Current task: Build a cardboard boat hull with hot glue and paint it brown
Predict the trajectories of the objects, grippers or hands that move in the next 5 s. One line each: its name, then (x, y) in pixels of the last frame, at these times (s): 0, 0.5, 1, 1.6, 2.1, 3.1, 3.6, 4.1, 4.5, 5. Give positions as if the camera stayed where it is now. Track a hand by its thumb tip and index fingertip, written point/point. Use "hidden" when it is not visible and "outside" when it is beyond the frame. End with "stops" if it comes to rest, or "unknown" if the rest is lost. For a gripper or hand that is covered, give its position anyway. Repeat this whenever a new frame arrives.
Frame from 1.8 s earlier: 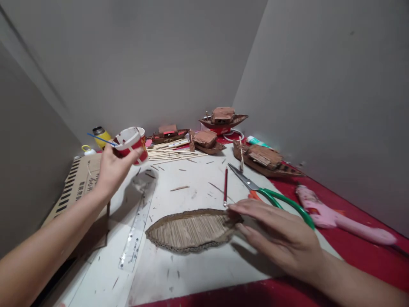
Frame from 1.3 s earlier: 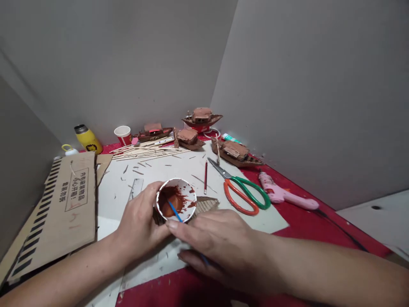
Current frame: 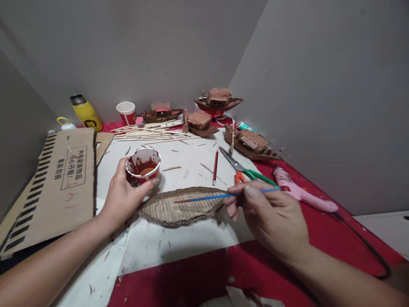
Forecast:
red paper cup of brown paint: (143, 168) (151, 168) stops
thin blue paintbrush: (227, 195) (206, 201) (208, 203) (215, 215) (221, 220) (217, 209) (219, 211) (217, 221) (247, 197) (160, 165)
open cardboard boat hull: (184, 206) (184, 206) (184, 206) (184, 206) (184, 206) (184, 206) (190, 208) (192, 208) (191, 209) (191, 215)
left hand: (156, 178)/(142, 161) (161, 180)/(148, 163) (161, 181)/(150, 163) (161, 182)/(152, 161) (160, 182)/(152, 162) (145, 187)/(137, 181) (156, 210)/(157, 208) (156, 214)/(157, 206) (156, 219)/(156, 207) (153, 228)/(159, 210)
right hand: (245, 188)/(231, 192) (214, 200)/(205, 202) (218, 204)/(207, 205) (225, 213)/(210, 215) (229, 216)/(214, 220) (226, 214)/(213, 209) (229, 216)/(215, 212) (227, 222)/(211, 220) (252, 199)/(237, 194) (158, 167)/(151, 171)

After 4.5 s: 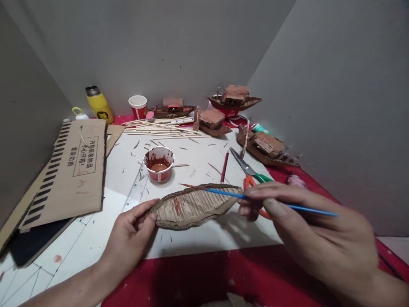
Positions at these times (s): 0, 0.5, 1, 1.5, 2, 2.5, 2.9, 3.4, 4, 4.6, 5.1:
thin blue paintbrush: (259, 200) (168, 160) (182, 156) (194, 154) (207, 197) (203, 205) (201, 198) (204, 196) (211, 209) (209, 210) (212, 208)
open cardboard boat hull: (195, 206) (194, 213) (187, 204) (178, 196) (182, 197) (184, 198) (184, 197) (186, 199) stops
left hand: (160, 212)/(161, 201) (157, 220)/(163, 204) (148, 210)/(150, 197) (142, 199)/(143, 192) (145, 201)/(145, 194) (145, 202)/(147, 194) stops
right hand: (263, 202)/(248, 195) (166, 161)/(158, 165) (183, 155)/(177, 158) (197, 154)/(189, 153) (214, 198)/(208, 197) (207, 204)/(203, 206) (208, 202)/(201, 201) (208, 200)/(200, 197) (216, 209)/(204, 207) (217, 213)/(202, 210) (219, 208)/(207, 207)

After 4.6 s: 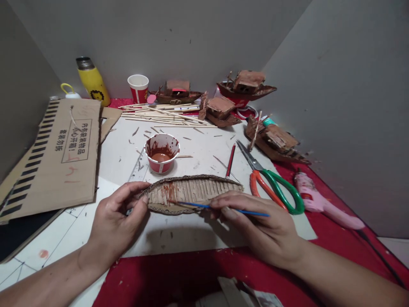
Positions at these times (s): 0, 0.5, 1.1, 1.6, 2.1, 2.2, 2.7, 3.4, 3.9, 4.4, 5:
thin blue paintbrush: (219, 208) (224, 206) (194, 145) (182, 143) (222, 143) (252, 156) (216, 198) (212, 211) (215, 202) (213, 214) (212, 212)
left hand: (147, 196)/(150, 189) (146, 197)/(149, 188) (146, 198)/(145, 182) (146, 199)/(146, 182) (145, 200)/(150, 189) (146, 199)/(149, 187) stops
right hand: (227, 212)/(213, 208) (232, 206)/(218, 205) (199, 145)/(190, 147) (185, 146)/(177, 147) (228, 144)/(221, 141) (252, 158)/(246, 155) (222, 199)/(217, 200) (222, 213)/(211, 212) (224, 208)/(215, 202) (222, 217)/(209, 215) (222, 216)/(211, 213)

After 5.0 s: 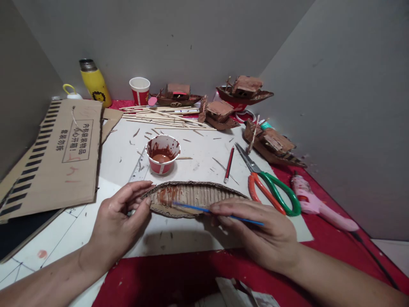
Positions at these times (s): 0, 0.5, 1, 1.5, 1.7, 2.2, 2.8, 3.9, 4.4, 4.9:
thin blue paintbrush: (212, 212) (208, 216) (210, 212) (243, 203) (256, 162) (171, 148) (205, 151) (209, 196) (207, 205) (203, 205)
right hand: (221, 216)/(212, 213) (221, 220)/(208, 218) (225, 219)/(215, 216) (252, 209)/(244, 201) (254, 169)/(244, 160) (171, 151)/(162, 151) (214, 154)/(204, 150) (220, 200)/(212, 198) (220, 209)/(211, 205) (218, 210)/(210, 207)

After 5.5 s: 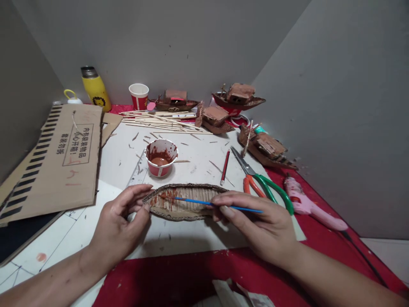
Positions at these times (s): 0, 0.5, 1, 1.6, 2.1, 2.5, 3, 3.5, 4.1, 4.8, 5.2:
thin blue paintbrush: (212, 204) (214, 215) (218, 221) (220, 214) (219, 221) (224, 213) (227, 214) (225, 222) (232, 221) (216, 218) (214, 220)
right hand: (223, 208)/(215, 205) (227, 218)/(216, 215) (229, 223)/(215, 220) (231, 222)/(217, 216) (233, 224)/(219, 220) (236, 220)/(223, 215) (237, 221)/(223, 214) (238, 225)/(224, 223) (241, 225)/(225, 221) (226, 224)/(211, 220) (228, 225)/(214, 222)

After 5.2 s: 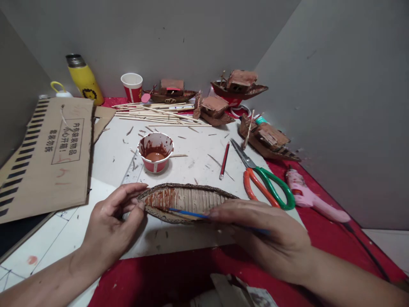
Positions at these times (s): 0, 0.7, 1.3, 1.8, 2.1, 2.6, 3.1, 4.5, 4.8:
thin blue paintbrush: (211, 218) (213, 214) (230, 218) (235, 216) (228, 213) (238, 220) (241, 216) (280, 196) (291, 200)
open cardboard boat hull: (187, 203) (188, 203) (189, 202) (189, 203) (191, 204) (193, 208) (191, 211) (183, 207) (184, 206)
left hand: (144, 202)/(147, 190) (143, 201)/(147, 191) (143, 203)/(147, 191) (150, 209)/(150, 187) (164, 222)/(159, 175) (165, 226)/(165, 184) (164, 227)/(165, 189) (196, 225)/(203, 218) (202, 222)/(203, 224)
right hand: (226, 223)/(211, 222) (224, 219)/(211, 218) (238, 220)/(223, 219) (241, 214)/(231, 214) (237, 215)/(225, 216) (244, 217)/(232, 217) (249, 211)/(239, 213) (275, 195)/(273, 196) (272, 197)/(273, 194)

